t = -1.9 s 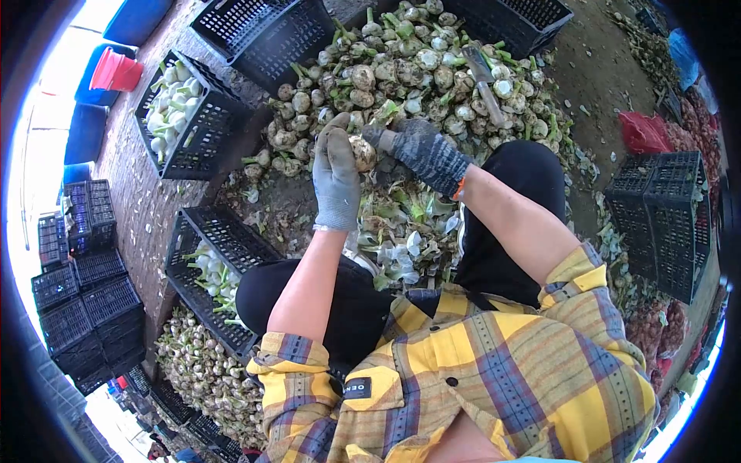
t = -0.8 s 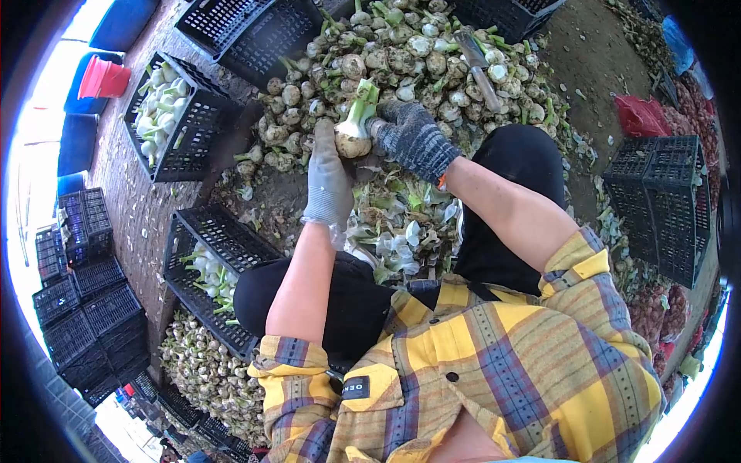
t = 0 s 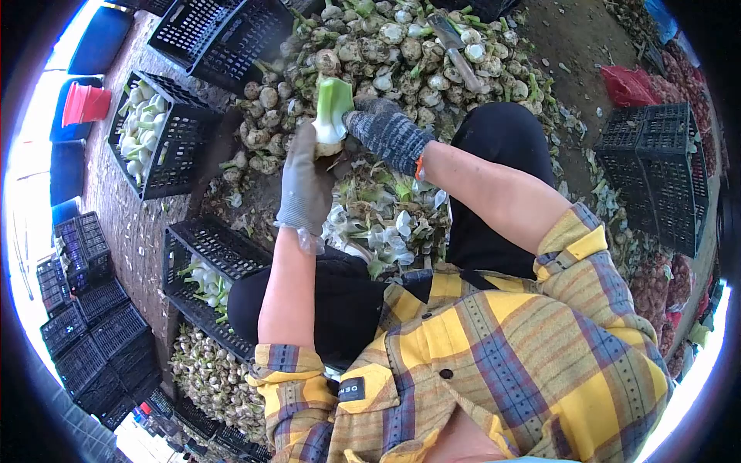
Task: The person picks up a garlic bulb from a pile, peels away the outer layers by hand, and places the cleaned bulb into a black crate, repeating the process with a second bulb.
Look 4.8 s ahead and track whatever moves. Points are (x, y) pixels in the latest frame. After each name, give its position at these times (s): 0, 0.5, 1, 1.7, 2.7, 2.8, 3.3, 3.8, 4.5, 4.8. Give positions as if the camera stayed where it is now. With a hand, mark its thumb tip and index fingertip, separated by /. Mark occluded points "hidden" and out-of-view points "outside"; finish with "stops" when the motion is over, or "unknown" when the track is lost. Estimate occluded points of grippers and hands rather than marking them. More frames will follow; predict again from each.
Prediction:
garlic bulb with green stem: (328, 134) (326, 138) (281, 144) (315, 163) (315, 160) (317, 160) (314, 145) (301, 149) (287, 155) (255, 181)
left hand: (309, 125)/(326, 125) (302, 129)/(313, 122) (252, 135)/(278, 133) (281, 133)/(312, 126) (292, 132)/(295, 124) (302, 135)/(297, 124) (288, 130)/(293, 120) (273, 139)/(285, 122) (262, 143)/(267, 134) (229, 168)/(242, 159)
right hand: (343, 118)/(337, 118) (346, 119)/(343, 111) (356, 93)/(342, 93) (315, 145)/(325, 158) (325, 152)/(329, 154) (329, 157)/(335, 152) (347, 120)/(347, 113) (320, 132)/(318, 137) (336, 184)/(338, 174) (340, 164)/(335, 149)

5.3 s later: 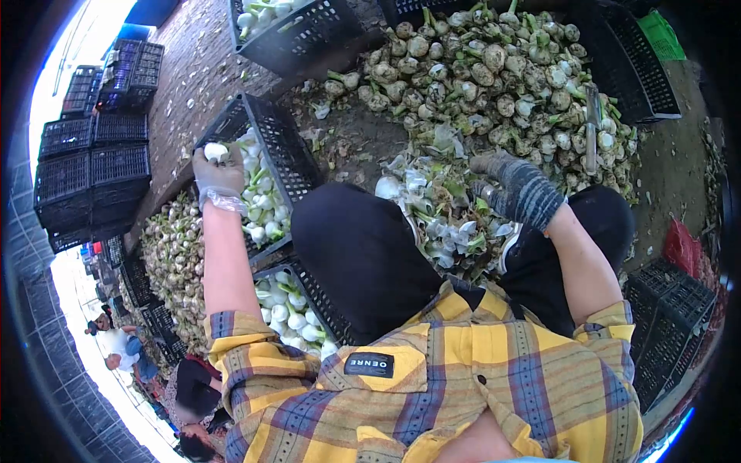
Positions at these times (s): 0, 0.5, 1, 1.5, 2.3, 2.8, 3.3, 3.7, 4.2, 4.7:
large garlic bulb with green stem: hidden (366, 74) (379, 68) (438, 69) (494, 118) (485, 121) (476, 113) (474, 112) (481, 116) (440, 94)
left hand: (198, 145)/(214, 140) (383, 67)/(363, 69) (395, 67)/(372, 64) (440, 52)/(437, 44) (505, 112)/(490, 84) (486, 97)/(473, 79) (468, 88)/(481, 104) (462, 91)/(472, 101) (474, 95)/(478, 99) (423, 68)/(438, 75)
right hand: (479, 186)/(477, 165) (469, 169)/(468, 148) (469, 170)/(460, 160) (490, 105)/(480, 108) (510, 116)/(500, 120) (501, 121)/(500, 123) (503, 112)/(498, 112) (509, 110)/(499, 104) (513, 111)/(504, 105) (540, 108)/(528, 100)

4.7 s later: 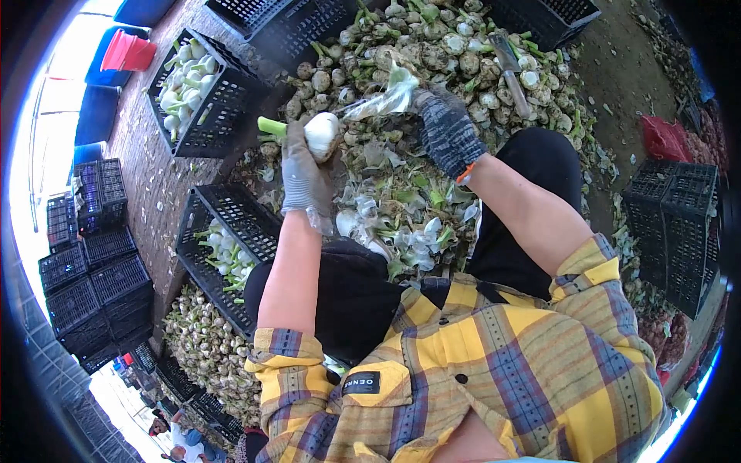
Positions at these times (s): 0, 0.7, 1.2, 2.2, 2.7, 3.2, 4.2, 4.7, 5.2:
large garlic bulb with green stem: (321, 134) (328, 147) (358, 149) (357, 153) (353, 148) (355, 154) (344, 146) (336, 141) (342, 148)
left hand: (294, 121)/(313, 118) (306, 124)/(328, 119) (330, 119)/(352, 121) (334, 123)/(345, 122) (325, 121)/(339, 119) (326, 122)/(345, 122) (318, 121)/(331, 113) (313, 123)/(327, 118) (322, 119)/(340, 120)
right hand: (415, 95)/(403, 93) (375, 182)/(379, 169) (375, 139)/(370, 141) (364, 140)/(368, 150) (373, 151)/(378, 142) (367, 139)/(367, 146) (376, 128)/(367, 124) (397, 108)/(388, 112) (365, 141)/(363, 142)

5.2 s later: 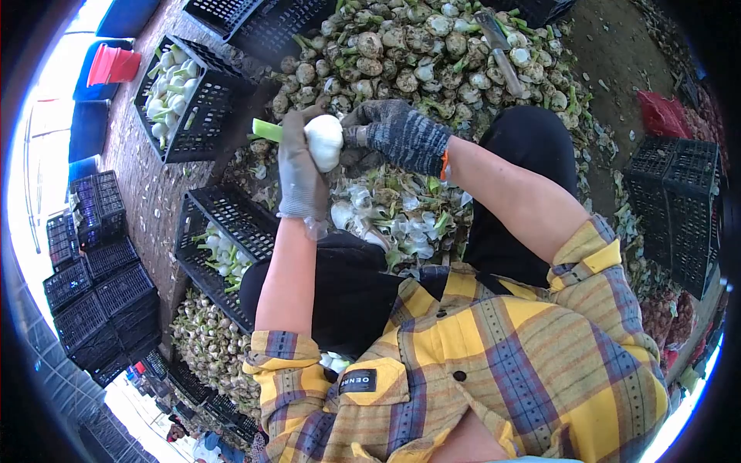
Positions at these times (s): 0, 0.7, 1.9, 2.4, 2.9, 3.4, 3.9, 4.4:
large garlic bulb with green stem: (323, 141) (325, 140) (316, 150) (315, 149) (303, 149) (315, 151) (313, 141) (303, 135)
left hand: (298, 114)/(319, 112) (305, 122)/(316, 117) (303, 128)/(311, 118) (298, 126)/(310, 121) (272, 128)/(296, 119) (284, 126)/(310, 118) (287, 125)/(314, 113) (274, 126)/(305, 114)
right hand: (346, 132)/(346, 133) (341, 126)/(342, 115) (338, 147)/(328, 135) (341, 145)/(335, 139) (364, 190)/(352, 175) (355, 181)/(345, 172) (335, 163)/(331, 148) (359, 180)/(354, 169)

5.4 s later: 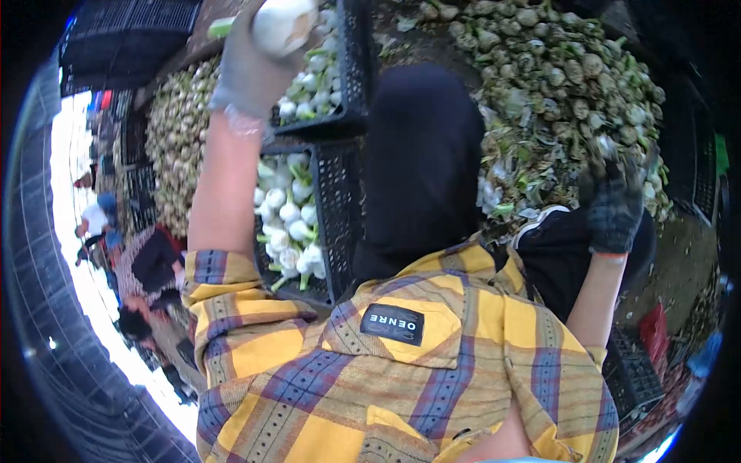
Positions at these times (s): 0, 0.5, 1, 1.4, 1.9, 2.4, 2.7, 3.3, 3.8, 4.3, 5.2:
large garlic bulb with green stem: (284, 25) (251, 262) hidden hidden hidden hidden hidden hidden hidden hidden hidden
garlic bulb with green stem: hidden hidden hidden (484, 28) (475, 30) (489, 27) (583, 21) (635, 130) (631, 111) stops
left hand: (279, 30)/(287, 7) (239, 251)/(248, 257) (224, 193)/(221, 194) (415, 31)/(411, 22) (481, 40)/(456, 28) (481, 28)/(476, 24) (560, 3)/(564, 8) (626, 93)/(618, 74) (620, 72)/(615, 69) (621, 95)/(606, 78) (614, 85)/(609, 91)
right hand: (629, 170)/(612, 148) (552, 256)/(525, 243) (603, 219)/(575, 198) (703, 149)/(680, 112) (663, 143)/(638, 134) (639, 165)/(609, 147) (642, 134)/(616, 121) (629, 126)/(614, 124) (625, 113)/(610, 108) (619, 113)/(610, 103) (619, 116)/(605, 113)

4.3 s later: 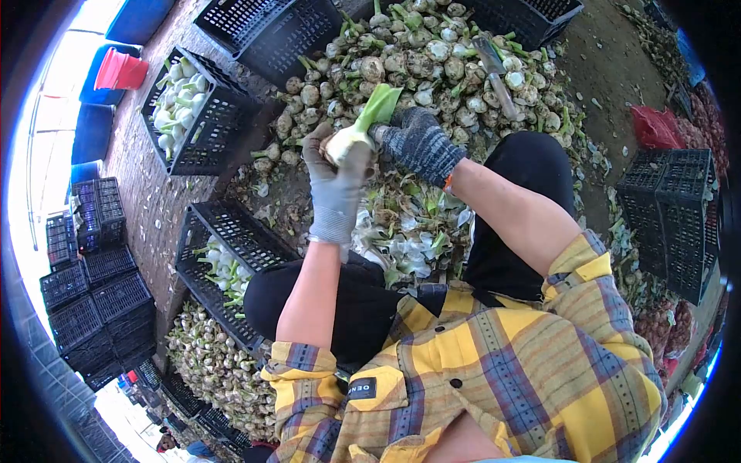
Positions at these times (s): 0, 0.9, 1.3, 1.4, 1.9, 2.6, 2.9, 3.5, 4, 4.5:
garlic bulb with green stem: (348, 147) (353, 149) (343, 159) (329, 154) (329, 167) (354, 173) (358, 166) (350, 177) (354, 180) (360, 190)
left hand: (341, 139)/(336, 128) (333, 140)/(348, 132) (327, 138)/(337, 137) (310, 136)/(324, 135) (285, 144)/(320, 137) (319, 144)/(342, 139) (340, 145)/(341, 135) (317, 146)/(344, 148) (324, 145)/(342, 141) (342, 151)/(346, 136)
right hand: (372, 132)/(368, 127) (378, 130)/(375, 137) (378, 125)/(366, 128) (389, 115)/(373, 117) (366, 179)/(366, 152) (366, 160)/(365, 165) (374, 151)/(377, 146) (352, 161)/(357, 168) (366, 171)/(368, 167) (361, 170)/(363, 152)

